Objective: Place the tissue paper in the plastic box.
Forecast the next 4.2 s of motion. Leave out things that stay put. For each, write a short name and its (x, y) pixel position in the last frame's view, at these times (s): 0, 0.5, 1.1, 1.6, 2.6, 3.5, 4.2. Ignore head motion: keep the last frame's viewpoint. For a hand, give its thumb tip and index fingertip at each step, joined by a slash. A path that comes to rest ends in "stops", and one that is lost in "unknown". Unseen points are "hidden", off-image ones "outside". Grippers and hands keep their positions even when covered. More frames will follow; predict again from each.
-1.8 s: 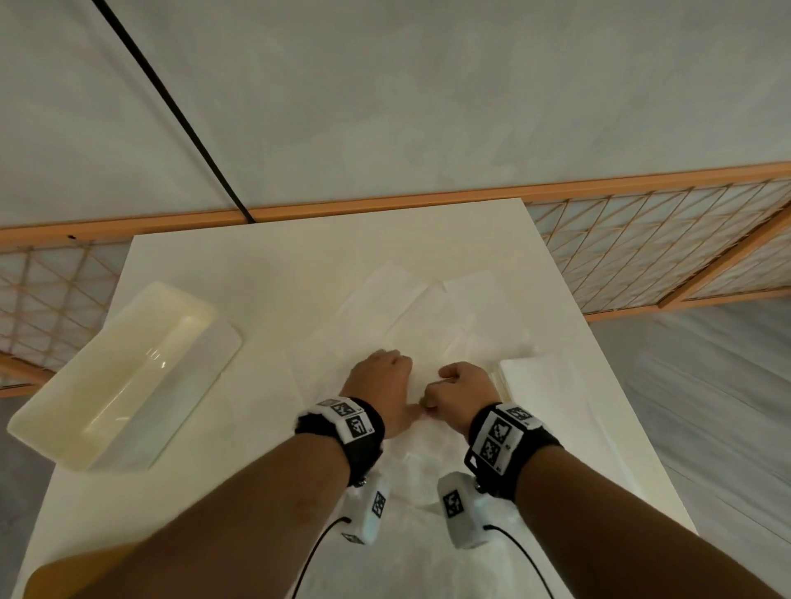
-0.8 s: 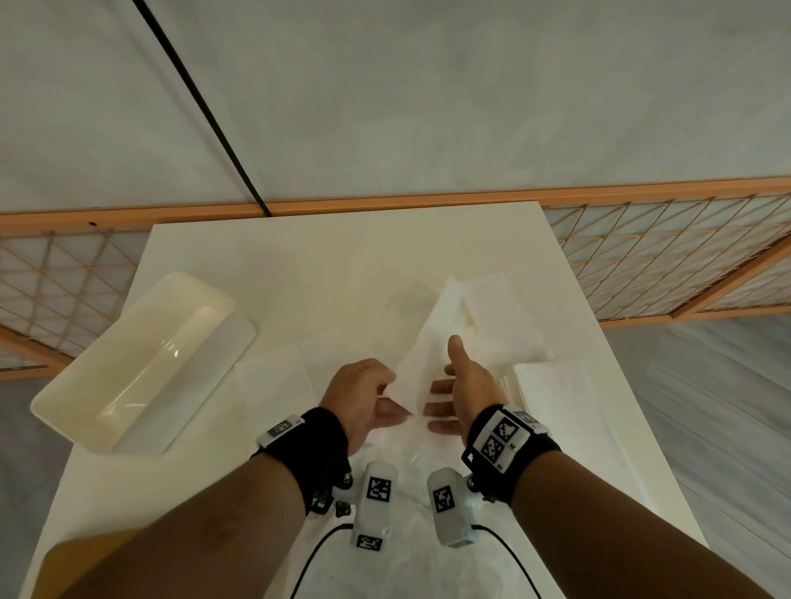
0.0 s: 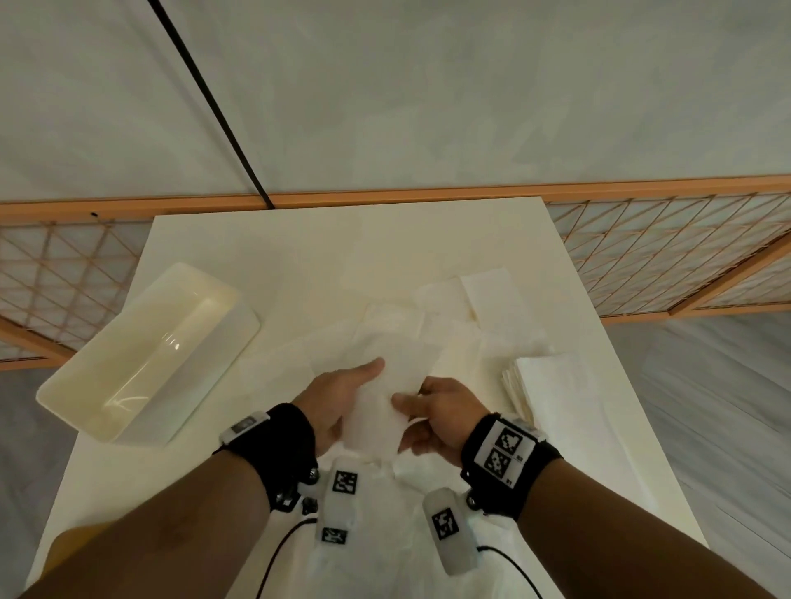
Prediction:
white tissue sheet: (388, 393) (438, 550) (401, 556) (401, 556) hidden hidden hidden
white tissue sheet: hidden (382, 370) (399, 379) (382, 367) (420, 522) (405, 550) (405, 550)
white tissue sheet: hidden hidden hidden hidden (409, 376) (426, 395) (413, 384)
left hand: (384, 366)/(390, 391) outside/(425, 556) (391, 331)/(392, 358) (369, 381)/(352, 364) (437, 537)/(409, 470) (379, 370)/(372, 374) (352, 346)/(346, 352)
right hand: (389, 400)/(387, 404) (445, 377)/(485, 365) (393, 360)/(411, 345) (391, 355)/(406, 373) (439, 374)/(447, 388) (440, 390)/(456, 381) (464, 403)/(474, 386)

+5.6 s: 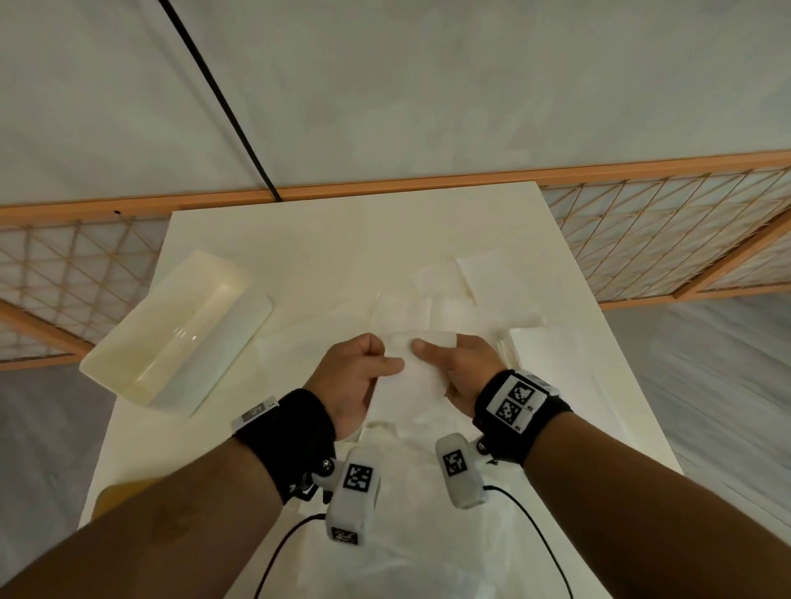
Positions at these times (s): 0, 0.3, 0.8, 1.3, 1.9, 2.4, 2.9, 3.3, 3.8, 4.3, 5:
white tissue sheet: (408, 383) (404, 482) (422, 485) (416, 491) hidden hidden hidden hidden hidden hidden hidden
white tissue sheet: hidden (415, 355) (430, 353) (401, 357) (430, 338) (441, 349) (407, 384) (421, 512) (417, 461) stops
white tissue sheet: hidden hidden hidden hidden hidden hidden hidden (419, 372) (418, 362) (397, 343) (394, 350)
left hand: (401, 364)/(381, 364) (331, 348)/(317, 357) (391, 367)/(374, 362) (363, 360)/(343, 342) (437, 361)/(428, 362) (420, 365)/(406, 364) (387, 374)/(386, 371) (365, 424)/(353, 399) (391, 368)/(373, 368) (349, 331)/(350, 340) (354, 328)/(351, 331)
right hand: (406, 346)/(409, 347) (422, 499)/(424, 474) (416, 517)/(433, 463) (412, 392)/(431, 363) (432, 351)/(448, 356) (436, 371)/(468, 342) (422, 417)/(412, 416) (490, 523)/(483, 538) (458, 400)/(454, 399) (418, 378)/(413, 365) (401, 381)/(405, 358)

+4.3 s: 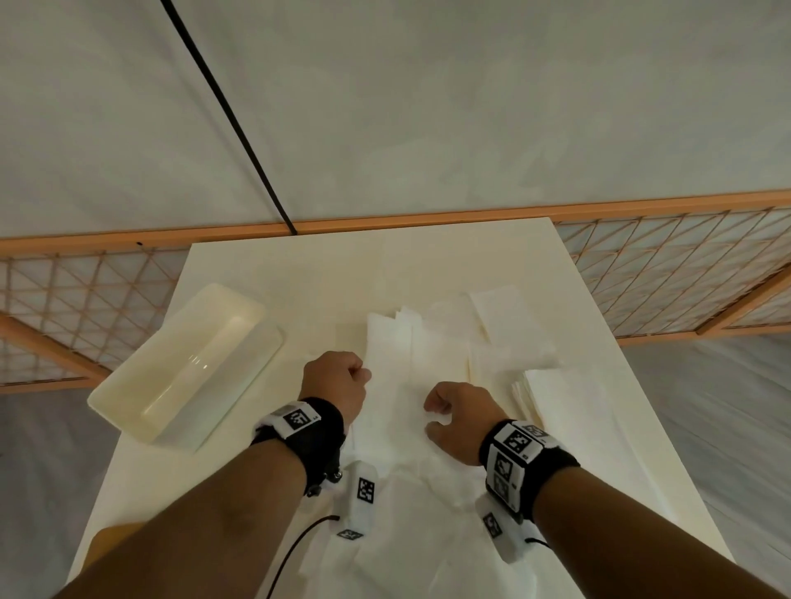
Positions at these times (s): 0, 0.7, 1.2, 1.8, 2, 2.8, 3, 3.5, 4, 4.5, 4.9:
white tissue sheet: (408, 383) (405, 389) (414, 384) (422, 389) (416, 405) (448, 549) (444, 548) (444, 548) (444, 548) hidden hidden
white tissue sheet: hidden hidden hidden hidden hidden (419, 381) (419, 381) (420, 385) (426, 388) (425, 398) (425, 538)
left hand: (359, 369)/(359, 378) (364, 365)/(361, 368) (434, 377)/(435, 392) (402, 391)/(390, 395) (402, 387)/(401, 395) (391, 414)/(358, 399) (392, 403)/(369, 404) (395, 391)/(390, 392) (414, 393)/(383, 380) (420, 403)/(419, 406) (358, 403)/(351, 404)
right hand: (429, 421)/(424, 406) (411, 423)/(416, 398) (422, 353)/(411, 381) (424, 413)/(452, 387) (396, 456)/(416, 381) outside/(455, 532) (429, 439)/(451, 425) (422, 437)/(436, 378) (446, 415)/(463, 376) (421, 469)/(420, 395) (495, 577)/(482, 589)

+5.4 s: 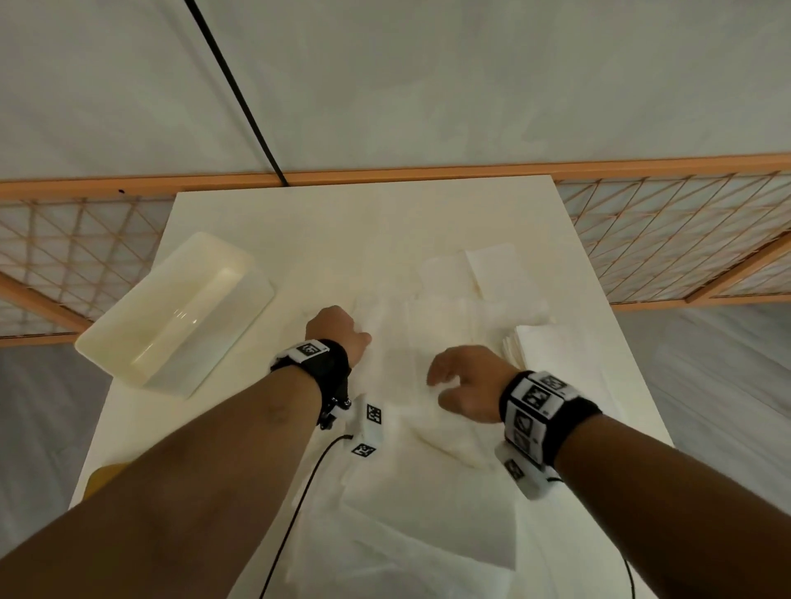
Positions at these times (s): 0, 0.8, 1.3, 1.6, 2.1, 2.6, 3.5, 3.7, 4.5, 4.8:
white tissue sheet: (408, 346) (397, 347) (405, 344) (395, 354) (381, 349) (375, 351) (376, 359) (367, 360) (379, 357) (383, 352)
left hand: (369, 333)/(350, 330) (361, 335)/(356, 328) (364, 319)/(369, 323) (374, 319)/(374, 321) (353, 325)/(347, 327) (330, 315)/(322, 313) (362, 348)/(349, 331) (340, 324)/(325, 346) (323, 353)/(310, 330) (359, 343)/(349, 350)
right hand: (442, 397)/(430, 384) (410, 399)/(412, 353) (411, 362)/(419, 326) (407, 324)/(403, 275) (406, 333)/(394, 291) (410, 338)/(425, 303) (428, 325)/(435, 310) (397, 342)/(427, 308) (453, 327)/(448, 331) (394, 338)/(424, 326)

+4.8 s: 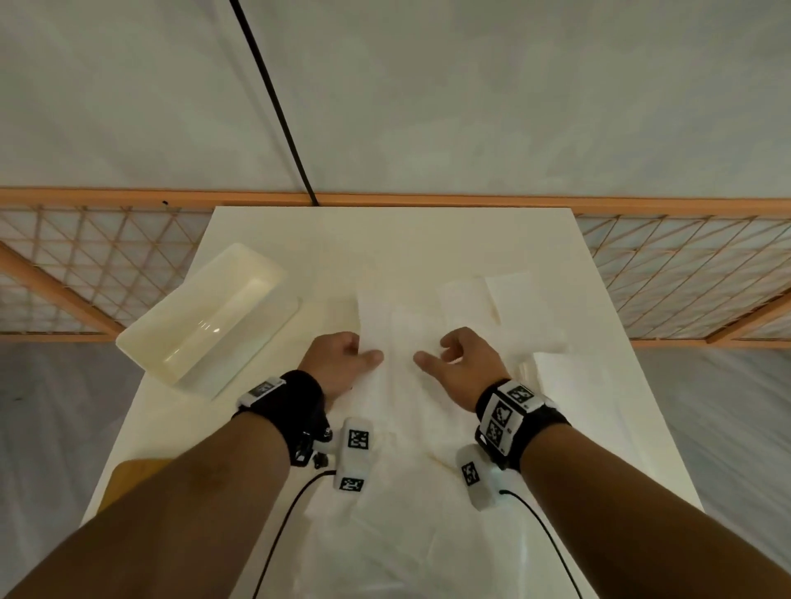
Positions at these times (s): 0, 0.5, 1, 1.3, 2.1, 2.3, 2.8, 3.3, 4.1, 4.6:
white tissue sheet: (402, 368) (369, 356) (371, 372) (376, 362) (398, 371) (405, 376) (398, 372) (398, 400) (423, 513) (420, 529)
white tissue sheet: hidden hidden hidden hidden hidden hidden hidden hidden (415, 358) (441, 354)
left hand: (379, 357)/(370, 363) (326, 351)/(320, 357) (340, 367)/(324, 371) (351, 350)/(349, 384) (363, 390)/(370, 371) (369, 397)/(359, 376) (387, 376)/(364, 386) (398, 355)/(395, 353) (406, 382)/(383, 372) (450, 386)/(439, 383)
right hand: (414, 355)/(443, 345) (404, 406)/(439, 339) (381, 430)/(388, 398) (390, 435)/(380, 407) (464, 338)/(479, 320) (445, 353)/(450, 355) (381, 461)/(370, 435) (390, 372)/(395, 376) (408, 476)/(444, 455) (451, 328)/(450, 359)

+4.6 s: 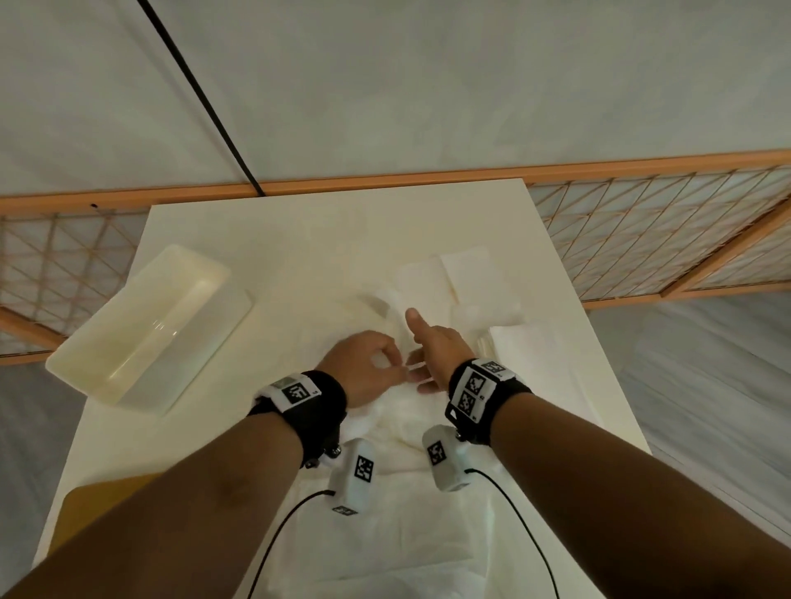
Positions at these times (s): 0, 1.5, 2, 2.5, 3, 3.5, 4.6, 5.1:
white tissue sheet: (398, 340) (352, 345) (359, 329) (348, 378) (360, 541) (430, 537) hidden hidden
white tissue sheet: hidden hidden hidden hidden (407, 375) (417, 368) (388, 494) (425, 547)
left hand: (408, 371)/(397, 369) (328, 292)/(321, 286) (334, 290)/(328, 272) (313, 396)/(301, 382) (333, 542)/(324, 524) (405, 388)/(354, 365) (349, 370)/(327, 391) (418, 390)/(382, 374)
right hand: (405, 312)/(409, 343) (384, 360)/(398, 320) (397, 361)/(419, 316) (369, 379)/(367, 375) (363, 590)/(382, 537) (446, 437)/(449, 429) (411, 511)/(418, 484) (413, 487)/(420, 418)

